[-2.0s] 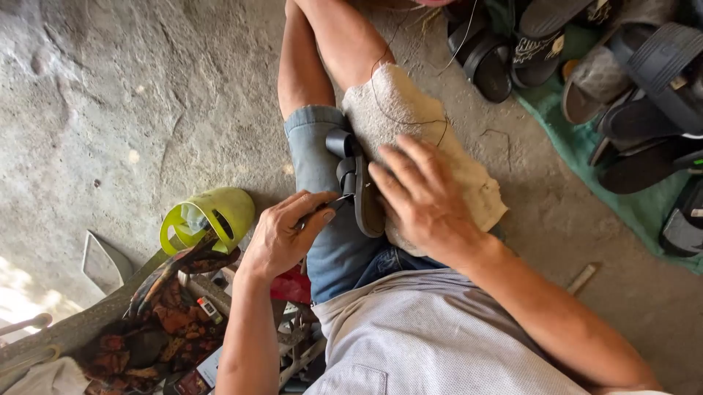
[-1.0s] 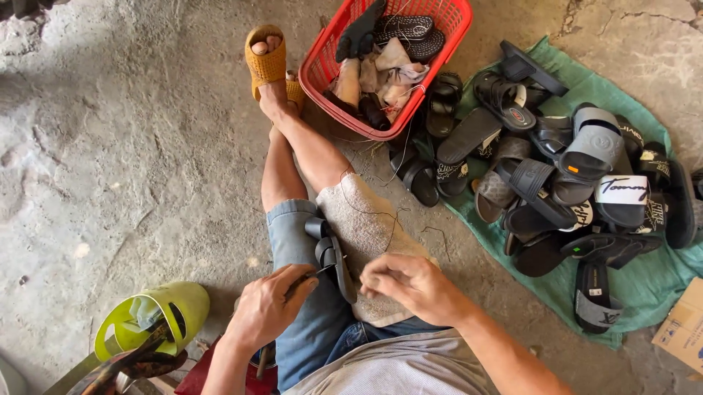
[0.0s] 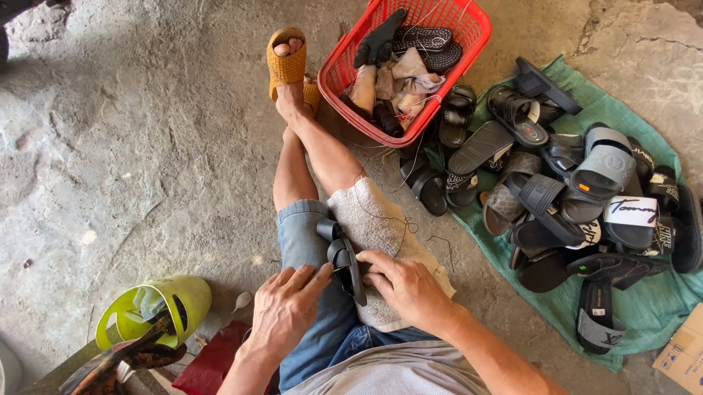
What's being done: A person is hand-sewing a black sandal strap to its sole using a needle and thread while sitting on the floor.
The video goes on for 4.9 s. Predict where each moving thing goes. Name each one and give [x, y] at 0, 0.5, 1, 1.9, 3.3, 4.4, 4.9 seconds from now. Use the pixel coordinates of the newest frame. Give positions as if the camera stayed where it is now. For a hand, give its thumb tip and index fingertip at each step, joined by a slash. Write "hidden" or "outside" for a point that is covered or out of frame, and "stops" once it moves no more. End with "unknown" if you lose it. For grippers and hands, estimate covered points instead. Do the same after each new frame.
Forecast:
black strap sandal: [344, 263] [337, 260] [340, 264] [334, 255] [335, 252] stops
sewing awl needle: [332, 271] [330, 274] [309, 291] [282, 287] [339, 284] [351, 291] [371, 298]
black sewing thread: [402, 233] [396, 238] [393, 215] [382, 257] [376, 250] [371, 242] [408, 243]
left hand: [322, 283]/[329, 264] [333, 280]/[324, 283] [327, 290]/[290, 310] [310, 294]/[301, 320] [343, 284]/[342, 278] [339, 284]/[337, 269] [358, 296]/[362, 264]
right hand: [371, 279]/[359, 257] [372, 276]/[353, 271] [360, 275]/[344, 274] [383, 286]/[371, 292] [362, 277]/[353, 245] [380, 255]/[391, 266] [476, 243]/[476, 249]

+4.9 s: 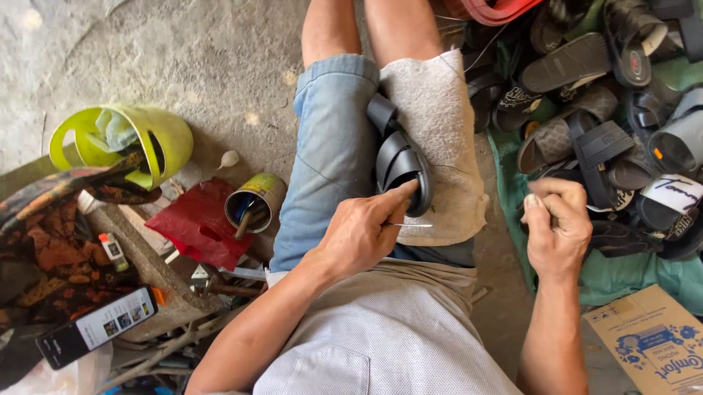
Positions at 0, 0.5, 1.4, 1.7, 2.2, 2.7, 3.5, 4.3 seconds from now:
black strap sandal: [400, 157] [408, 159] [424, 149] [421, 148] [420, 145] [425, 142] [427, 158] [427, 160]
sewing awl needle: [409, 225] [407, 226] [399, 178] [442, 174] [443, 169] [434, 170] [423, 179] hidden
black sewing thread: [472, 178] [331, 166] stops
left hand: [393, 218]/[413, 184] [397, 213]/[418, 183] [375, 195]/[396, 164] [402, 198]/[425, 174] [402, 197]/[427, 169] [389, 194]/[420, 170] [387, 186]/[428, 181] [392, 189]/[429, 180]
right hand: [532, 201]/[528, 207] [415, 218]/[427, 180] [466, 191]/[451, 218] [462, 199]/[454, 223] [457, 200]/[453, 222] [434, 192]/[437, 191] [413, 202]/[413, 196] [417, 200]/[417, 192]

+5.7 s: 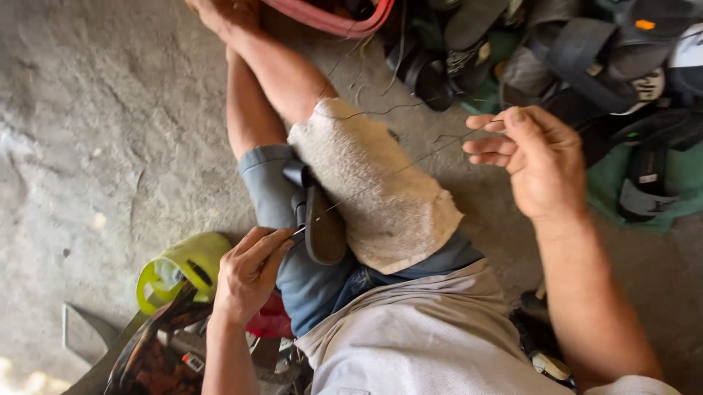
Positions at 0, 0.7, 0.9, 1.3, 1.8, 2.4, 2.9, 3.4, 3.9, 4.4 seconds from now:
black strap sandal: [314, 214] [318, 211] [317, 212] [314, 210] [315, 208] [319, 214] [323, 209] [322, 198] [319, 198] [337, 189]
sewing awl needle: [301, 228] [305, 229] [304, 229] [308, 226] [310, 225] [302, 241] [274, 269] [289, 242] [317, 227] [337, 241]
black sewing thread: [406, 167] [328, 113] [328, 113] [386, 182] [390, 177] [400, 175] [411, 172] [341, 228] [361, 191] [289, 239]
left hand: [287, 245]/[293, 234] [294, 249]/[300, 230] [295, 244]/[299, 228] [298, 243]/[303, 227] [296, 237]/[305, 225] [315, 241]/[289, 260] [273, 273]/[271, 296] [296, 249]/[300, 271] [313, 235]/[310, 220] [330, 237]/[325, 258]
right hand: [514, 119]/[499, 122] [375, 193]/[367, 176] [348, 210]/[340, 208] [361, 222]/[343, 218] [362, 229]/[335, 203] [348, 228]/[328, 228] [355, 223]/[341, 226] [416, 251]/[413, 266] [328, 256]/[320, 192] [351, 248]/[379, 225]

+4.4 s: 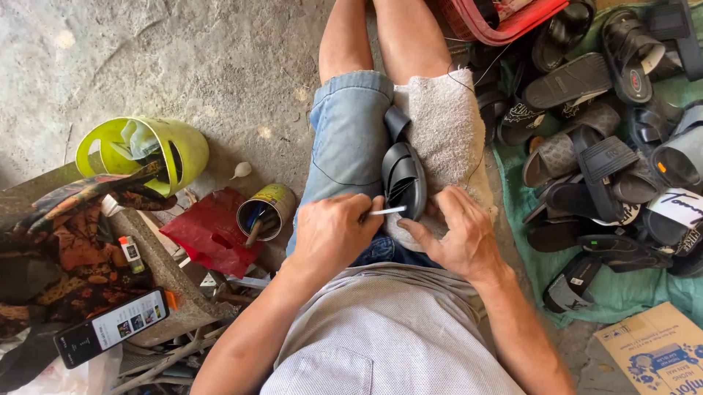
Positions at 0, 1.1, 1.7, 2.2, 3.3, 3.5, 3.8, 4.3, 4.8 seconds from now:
sewing awl needle: [384, 211] [127, 150] [414, 228] [434, 238] [437, 223] [422, 182] [435, 179] stops
black sewing thread: [351, 183] [304, 166] [341, 140] [472, 181] [332, 140] stops
left hand: [383, 204]/[358, 220] [126, 164]/[113, 156] [392, 227]/[420, 191] [410, 222]/[438, 184] [417, 212]/[440, 185] [397, 202]/[415, 174] [402, 208]/[424, 184] [398, 206]/[424, 181] [395, 203]/[427, 181]
right hand: [400, 224]/[432, 216] [415, 215]/[448, 214] [440, 218]/[457, 217] [627, 207]/[602, 212] [437, 195]/[447, 209] [448, 190]/[452, 206] [448, 188]/[448, 203] [448, 187]/[449, 204] [439, 192]/[441, 206]

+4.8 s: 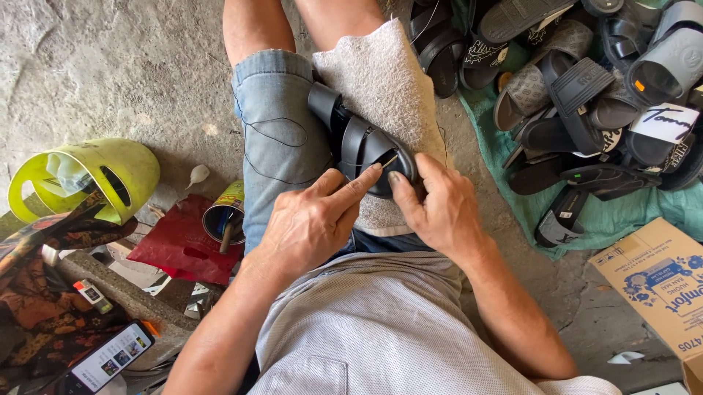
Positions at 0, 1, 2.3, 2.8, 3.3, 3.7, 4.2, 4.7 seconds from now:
black strap sandal: [364, 143] [351, 150] [343, 153] [342, 155] [336, 165] [330, 160] [344, 156] [349, 152]
sewing awl needle: [388, 162] [365, 171] [338, 179] [334, 182] [275, 203] [250, 215] [294, 195] [333, 183]
black sewing thread: [275, 137] [275, 137] [406, 143] [407, 146] [316, 188] [286, 170] [389, 176] [296, 123]
left hand: [353, 197]/[382, 166] [330, 190]/[357, 175] [341, 183]/[324, 192] [338, 188]/[326, 188] [295, 204]/[256, 221] [248, 217]/[242, 236] [299, 203]/[295, 224] [330, 183]/[330, 174]
right hand: [399, 174]/[406, 186] [373, 204]/[382, 179] [373, 181]/[355, 158] [370, 191]/[352, 159] [358, 198]/[347, 175] [353, 198]/[334, 193] [446, 215]/[430, 218] [357, 216]/[377, 154]

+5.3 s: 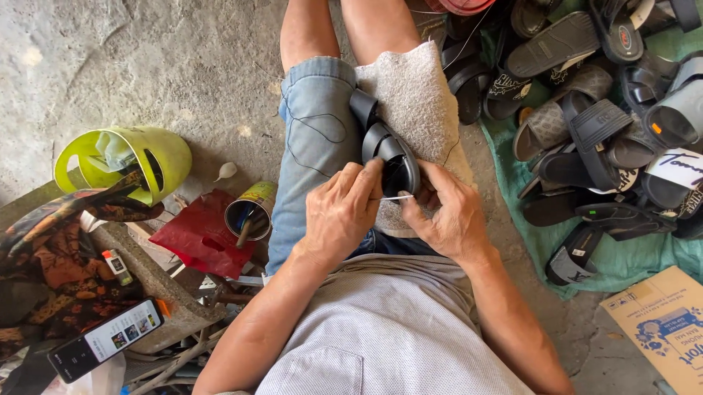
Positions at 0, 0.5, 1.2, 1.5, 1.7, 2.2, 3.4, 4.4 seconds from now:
black strap sandal: [384, 145] [387, 143] [388, 144] [394, 143] [397, 145] [393, 143] [415, 149] [403, 184]
sewing awl needle: [393, 197] [362, 231] [310, 187] [397, 220] [411, 231] [421, 230] [440, 244] [455, 286]
black sewing thread: [319, 132] [317, 124] [333, 156] [327, 168] [462, 157] [457, 166] [329, 166] hidden
left hand: [373, 172]/[382, 162] [370, 236]/[364, 227] [287, 180]/[287, 135] [374, 202]/[387, 183] [391, 216]/[407, 176] [402, 209]/[416, 171] [407, 228]/[451, 186] [436, 280]/[462, 247]
right hand: [400, 192]/[408, 164] [406, 186]/[409, 163] [408, 189]/[416, 182] [424, 197]/[430, 185] [518, 156]/[514, 155] [528, 178]/[504, 182] [434, 220]/[462, 239] [451, 225]/[467, 242]

